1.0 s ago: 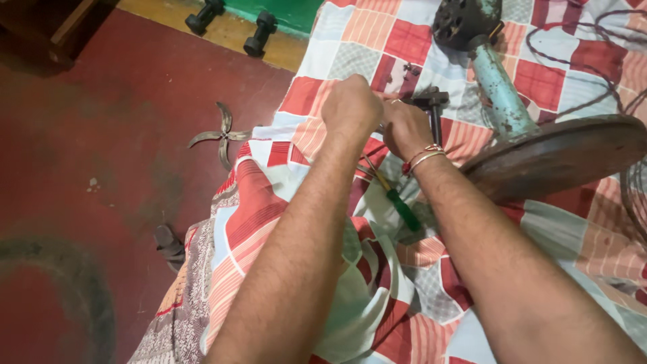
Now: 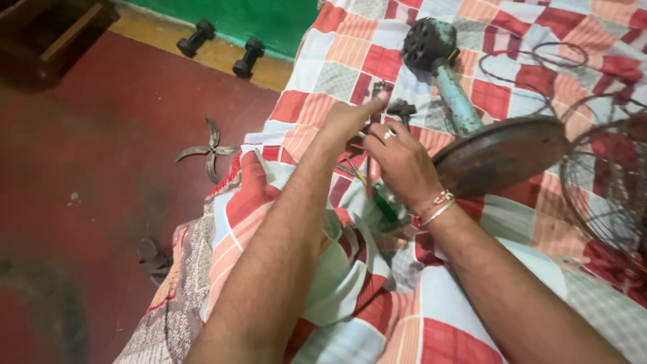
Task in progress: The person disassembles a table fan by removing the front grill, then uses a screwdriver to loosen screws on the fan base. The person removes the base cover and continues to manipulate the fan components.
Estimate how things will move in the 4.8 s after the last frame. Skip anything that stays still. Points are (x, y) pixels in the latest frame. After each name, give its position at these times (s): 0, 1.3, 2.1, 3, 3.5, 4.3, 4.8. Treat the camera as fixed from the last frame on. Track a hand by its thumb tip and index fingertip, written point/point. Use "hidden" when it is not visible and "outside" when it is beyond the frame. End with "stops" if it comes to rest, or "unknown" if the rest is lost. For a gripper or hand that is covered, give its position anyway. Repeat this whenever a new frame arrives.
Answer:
red-handled pliers: (370, 170) (444, 243) (446, 245) (447, 244) (446, 242) (448, 236) (447, 245)
left hand: (383, 100)/(371, 124) (428, 202)/(409, 198) (441, 184)/(428, 163) stops
right hand: (377, 152)/(368, 146) (444, 266)/(435, 258) (451, 264)/(435, 253) (451, 261)/(435, 250) (451, 261)/(434, 249) (450, 261)/(444, 245) (451, 263)/(434, 244)

